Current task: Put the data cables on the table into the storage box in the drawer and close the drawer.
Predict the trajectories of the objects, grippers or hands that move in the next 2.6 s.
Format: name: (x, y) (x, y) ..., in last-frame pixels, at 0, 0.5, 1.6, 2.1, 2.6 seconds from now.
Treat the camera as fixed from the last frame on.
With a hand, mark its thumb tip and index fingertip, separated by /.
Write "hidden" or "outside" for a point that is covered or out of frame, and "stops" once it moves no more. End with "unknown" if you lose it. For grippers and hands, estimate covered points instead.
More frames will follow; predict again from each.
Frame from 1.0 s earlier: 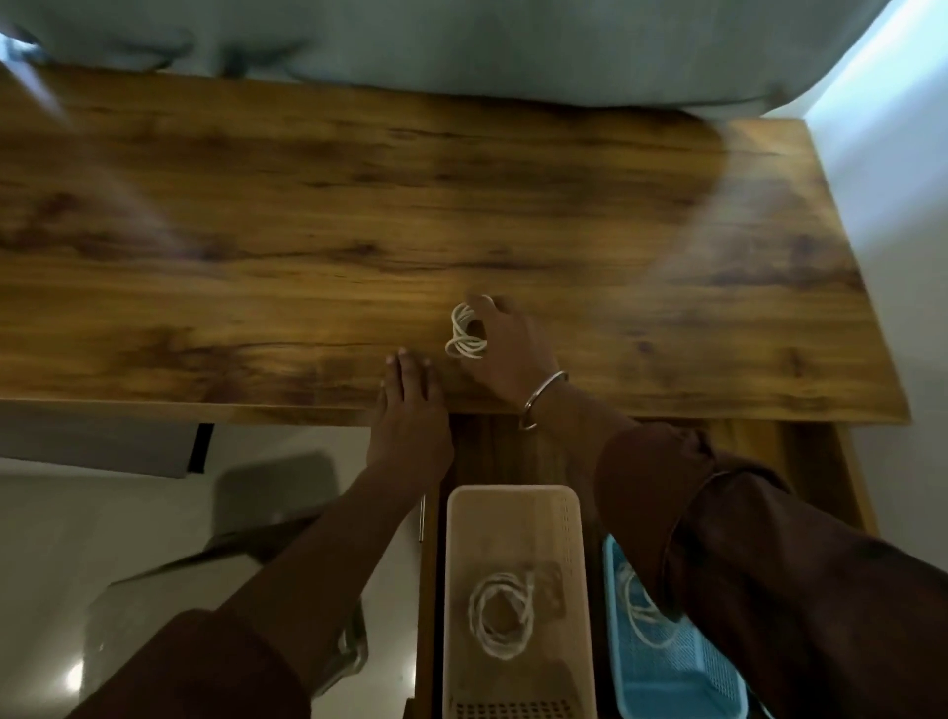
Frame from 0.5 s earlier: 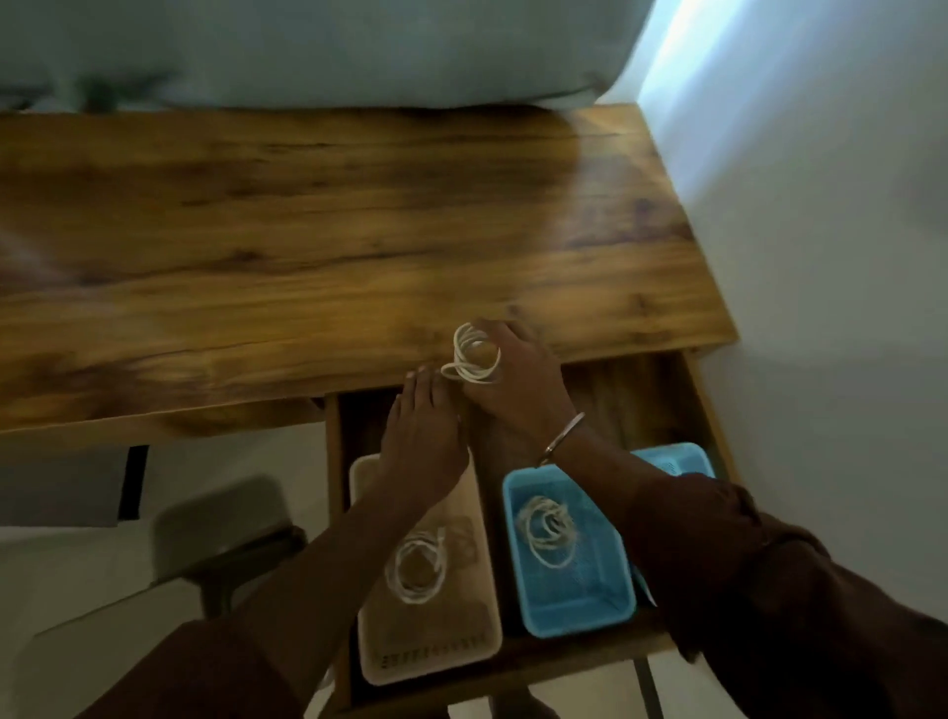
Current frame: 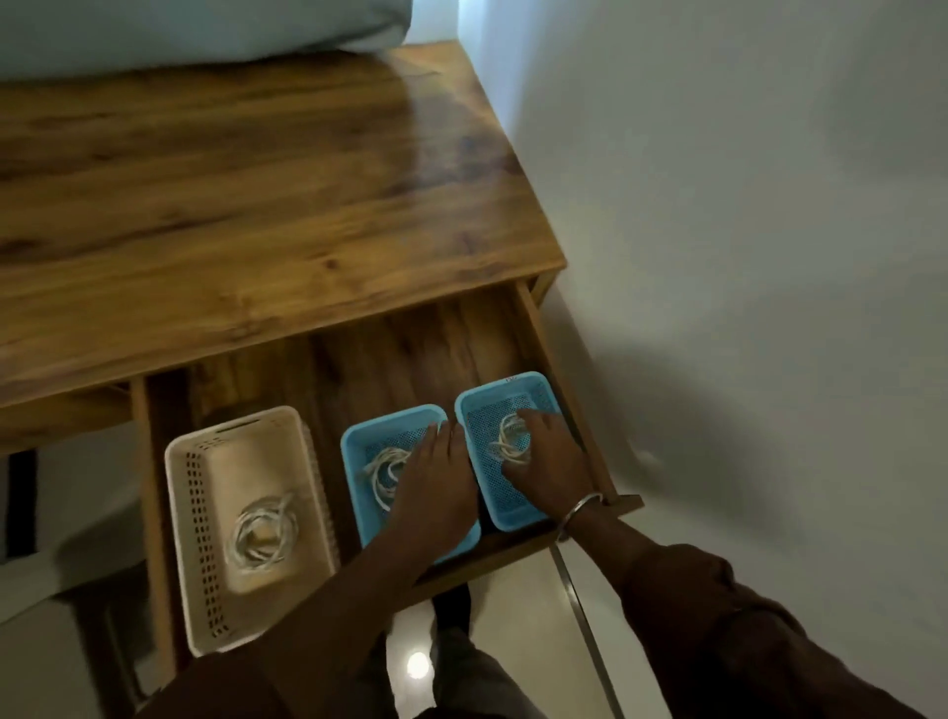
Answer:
coiled white data cable: (512, 439) (502, 459) (460, 352) hidden hidden
wooden drawer: (382, 460) (382, 460) (373, 399) (363, 369) (352, 340)
left hand: (464, 479)/(455, 425) (370, 508)/(363, 484) (280, 476)/(281, 469) unknown
right hand: (503, 464)/(519, 417) (495, 476)/(506, 439) (423, 423)/(422, 423) unknown

